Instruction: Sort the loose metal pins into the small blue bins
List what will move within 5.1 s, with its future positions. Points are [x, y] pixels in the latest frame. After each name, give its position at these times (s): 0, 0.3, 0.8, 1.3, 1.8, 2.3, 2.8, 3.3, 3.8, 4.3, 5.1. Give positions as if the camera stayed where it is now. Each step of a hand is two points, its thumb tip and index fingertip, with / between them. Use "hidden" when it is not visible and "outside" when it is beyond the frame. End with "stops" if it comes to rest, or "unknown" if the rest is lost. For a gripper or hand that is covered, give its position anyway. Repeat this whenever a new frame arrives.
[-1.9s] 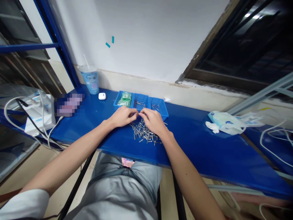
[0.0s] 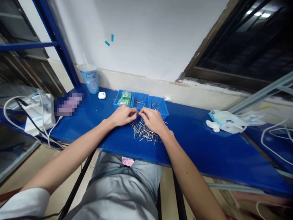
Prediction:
metal pin: [138, 113] [138, 113] [138, 113] [138, 113] [139, 113] [138, 112] [140, 112] [143, 102] hidden hidden hidden
left hand: [137, 114]/[134, 119] [137, 114]/[134, 119] [137, 114]/[134, 119] [137, 114]/[134, 119] [137, 114]/[134, 118] [137, 114]/[135, 117] [138, 113]/[137, 116] [132, 121]/[133, 122] [137, 114]/[136, 114] [137, 113]/[137, 113] [136, 111]/[136, 110]
right hand: [139, 113]/[140, 116] [140, 113]/[140, 116] [140, 113]/[140, 116] [140, 113]/[140, 116] [140, 113]/[139, 116] [140, 113]/[139, 112] [143, 112]/[140, 113] [146, 101]/[144, 100] [136, 112]/[136, 114] [138, 111]/[138, 115] [138, 111]/[136, 112]

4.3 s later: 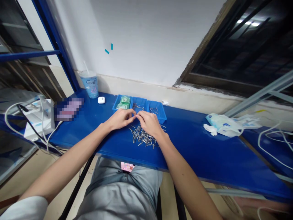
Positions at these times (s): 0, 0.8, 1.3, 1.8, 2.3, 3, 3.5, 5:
metal pin: [136, 116] [135, 114] [136, 114] [151, 104] hidden hidden hidden hidden
left hand: [135, 117]/[136, 117] [135, 115]/[134, 115] [135, 113]/[135, 117] [134, 125]/[134, 125] [132, 125]/[133, 127] [135, 114]/[135, 118] [133, 115]/[133, 119] [134, 116]/[133, 120]
right hand: [137, 115]/[137, 119] [136, 115]/[134, 116] [138, 113]/[136, 116] [154, 106]/[149, 104] [140, 111]/[139, 112] [138, 113]/[136, 114] [137, 115]/[136, 113] [136, 116]/[135, 115]

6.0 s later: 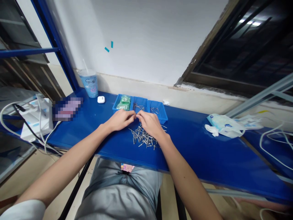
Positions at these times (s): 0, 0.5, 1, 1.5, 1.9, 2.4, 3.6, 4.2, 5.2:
left hand: [135, 116]/[133, 121] [135, 116]/[135, 120] [134, 130]/[134, 128] [135, 122]/[134, 123] [135, 116]/[135, 116] [135, 114]/[136, 115] [135, 117]/[133, 121] stops
right hand: [137, 116]/[136, 117] [137, 116]/[136, 117] [157, 103]/[153, 99] [137, 116]/[135, 115] [137, 116]/[136, 118] [139, 115]/[137, 114] [137, 115]/[139, 119] stops

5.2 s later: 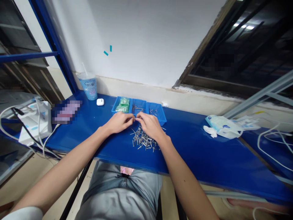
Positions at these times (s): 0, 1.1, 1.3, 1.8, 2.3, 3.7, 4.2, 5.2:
metal pin: [135, 118] [136, 117] [139, 113] hidden hidden hidden hidden hidden
left hand: [133, 119]/[132, 124] [134, 119]/[135, 121] [135, 116]/[135, 118] [134, 129]/[135, 129] [134, 125]/[132, 126] [133, 119]/[133, 122] stops
right hand: [137, 118]/[136, 120] [137, 118]/[136, 121] [143, 113]/[139, 114] [156, 106]/[154, 102] [135, 119]/[135, 121] [137, 117]/[136, 118] [137, 118]/[136, 117] [136, 118]/[136, 120]

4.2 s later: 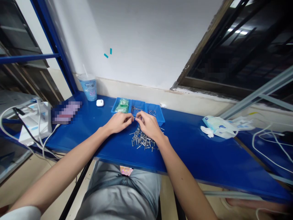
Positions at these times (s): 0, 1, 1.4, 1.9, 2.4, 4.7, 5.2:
right hand: [136, 118]/[135, 118] [136, 118]/[136, 120] [136, 119]/[135, 118] [135, 120]/[134, 119] [142, 113]/[139, 115] unknown

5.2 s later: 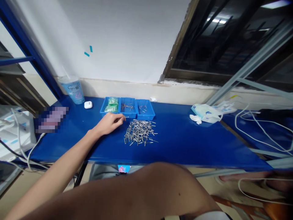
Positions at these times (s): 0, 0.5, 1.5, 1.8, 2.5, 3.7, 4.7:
metal pin: [126, 117] [125, 116] [122, 114] [121, 112] [122, 114] [130, 104] hidden

